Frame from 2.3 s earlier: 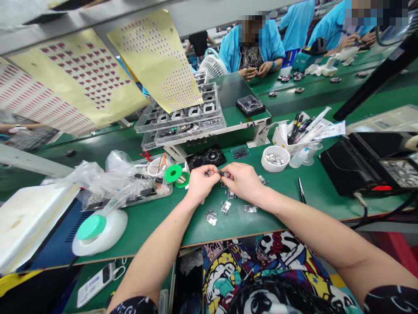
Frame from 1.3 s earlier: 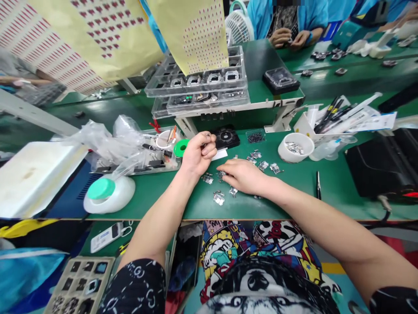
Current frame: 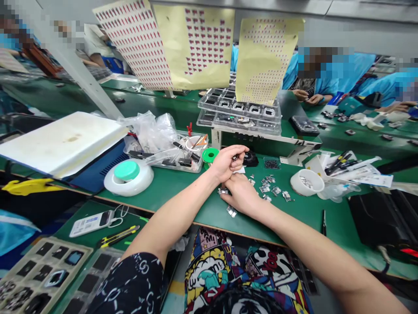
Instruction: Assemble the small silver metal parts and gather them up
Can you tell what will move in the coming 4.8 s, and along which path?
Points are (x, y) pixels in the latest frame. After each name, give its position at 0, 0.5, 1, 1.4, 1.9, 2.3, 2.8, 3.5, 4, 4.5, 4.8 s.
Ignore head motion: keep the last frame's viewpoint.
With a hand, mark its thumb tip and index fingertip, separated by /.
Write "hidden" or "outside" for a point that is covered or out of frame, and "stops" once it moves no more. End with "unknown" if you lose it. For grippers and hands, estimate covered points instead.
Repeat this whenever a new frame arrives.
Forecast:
small silver metal part: (223, 191) (227, 193) (257, 173) (257, 177) (255, 174) (263, 169) (260, 171) (258, 171) (255, 172) (249, 175) (249, 173)
left hand: (246, 150)/(248, 151) (248, 152)/(248, 157) (259, 172)/(254, 172) (261, 177)/(254, 176) (253, 171)/(248, 171) (261, 169)/(253, 169) (255, 170)/(253, 169) (258, 170)/(252, 170) (258, 173)/(252, 173) (257, 174)/(248, 171) (254, 173)/(249, 169)
right hand: (222, 194)/(225, 189) (232, 190)/(232, 192) (260, 173)/(259, 174) (258, 175)/(258, 175) (252, 176)/(252, 171) (263, 172)/(258, 166) (257, 174)/(256, 166) (258, 174)/(254, 168) (253, 176)/(251, 170) stops

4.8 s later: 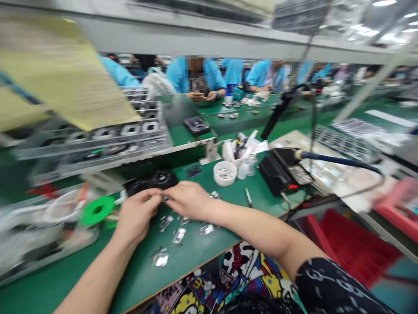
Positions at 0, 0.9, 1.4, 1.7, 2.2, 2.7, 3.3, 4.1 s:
small silver metal part: (161, 257) (161, 257) (161, 257) (161, 257) (161, 257) (163, 256) (160, 248) (174, 196)
left hand: (168, 195)/(166, 192) (165, 197)/(165, 196) (162, 194)/(156, 196) (140, 191)/(140, 193) (139, 182)/(143, 181) (142, 182)/(148, 185) (143, 182)/(149, 186) (164, 195)/(164, 196)
right hand: (168, 202)/(166, 196) (168, 198)/(167, 195) (172, 191)/(167, 186) (167, 197)/(162, 193) (155, 242)/(158, 226) (161, 275)/(171, 245) (160, 259)/(166, 242) (171, 197)/(180, 191)

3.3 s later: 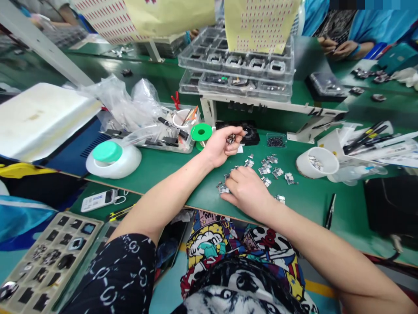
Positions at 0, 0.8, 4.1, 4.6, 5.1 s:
small silver metal part: (223, 188) (257, 155) (254, 152) (253, 156) (249, 155)
left hand: (243, 128)/(244, 134) (254, 150)/(252, 151) (253, 155)/(251, 147) (254, 156)/(250, 152) (252, 153)/(251, 154)
right hand: (223, 196)/(231, 188) (256, 155)/(264, 154) unknown

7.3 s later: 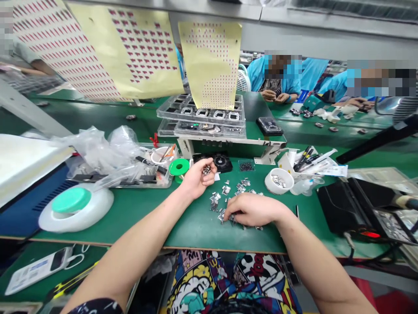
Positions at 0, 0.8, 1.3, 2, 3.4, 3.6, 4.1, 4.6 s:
clear plastic compartment tray: (202, 110) (202, 110) (200, 108) (206, 110) (207, 88) (207, 84) (205, 82) (209, 84)
left hand: (213, 159)/(212, 166) (227, 170)/(219, 177) (226, 170)/(217, 174) (228, 171)/(218, 176) (204, 107)/(205, 110) (202, 106)/(202, 111) (209, 110)/(210, 113) (210, 108)/(213, 109)
right hand: (237, 218)/(223, 225) (242, 156)/(234, 144) (226, 140)/(228, 129) (230, 134)/(229, 127) (226, 94)/(234, 96) (225, 92)/(233, 92) (229, 89)/(235, 89) (231, 91)/(236, 92)

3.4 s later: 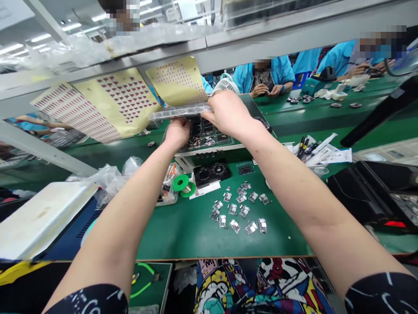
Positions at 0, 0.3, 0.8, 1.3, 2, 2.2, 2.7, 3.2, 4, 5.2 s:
clear plastic compartment tray: (183, 111) (182, 108) (179, 108) (183, 108) (181, 109) (182, 109) (183, 110) (184, 111) (192, 126) (195, 126)
left hand: (191, 124)/(192, 127) (191, 123)/(192, 127) (198, 125)/(200, 127) (198, 123)/(202, 122) (194, 125)/(200, 121) (191, 127)/(196, 123) (190, 119)/(189, 121) (191, 136)/(191, 139) (199, 184)/(203, 183) (226, 190)/(230, 190)
right hand: (201, 112)/(210, 110) (199, 110)/(209, 107) (201, 107)/(209, 104) (204, 108)/(210, 106) (204, 108)/(211, 106) (204, 108)/(211, 106) (205, 111)/(211, 109) (206, 113)/(212, 113) (217, 145)/(217, 142) (239, 163)/(230, 149)

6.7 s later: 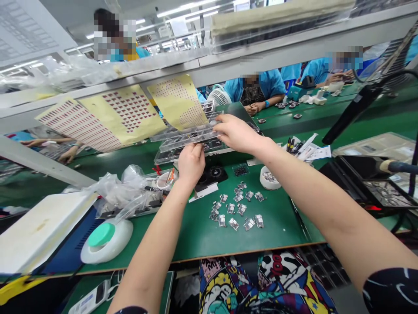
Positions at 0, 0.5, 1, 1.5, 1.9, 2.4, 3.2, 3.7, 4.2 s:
small silver metal part: (259, 222) (259, 222) (259, 222) (259, 222) (256, 219) (259, 222) (229, 254) (222, 240) (221, 245)
left hand: (202, 150)/(204, 148) (208, 175)/(211, 172) (211, 176)/(214, 174) (212, 177)/(215, 174) (212, 178)/(205, 194) (233, 231)/(221, 253) (228, 232)/(241, 243) (216, 223)/(227, 223) (220, 230)/(226, 230)
right hand: (219, 135)/(214, 135) (229, 146)/(218, 145) (230, 145)/(215, 140) (232, 171)/(224, 162) (253, 224)/(250, 213) (258, 228)/(256, 217) (249, 241)/(244, 225) (246, 229)/(248, 222) (246, 229)/(247, 221)

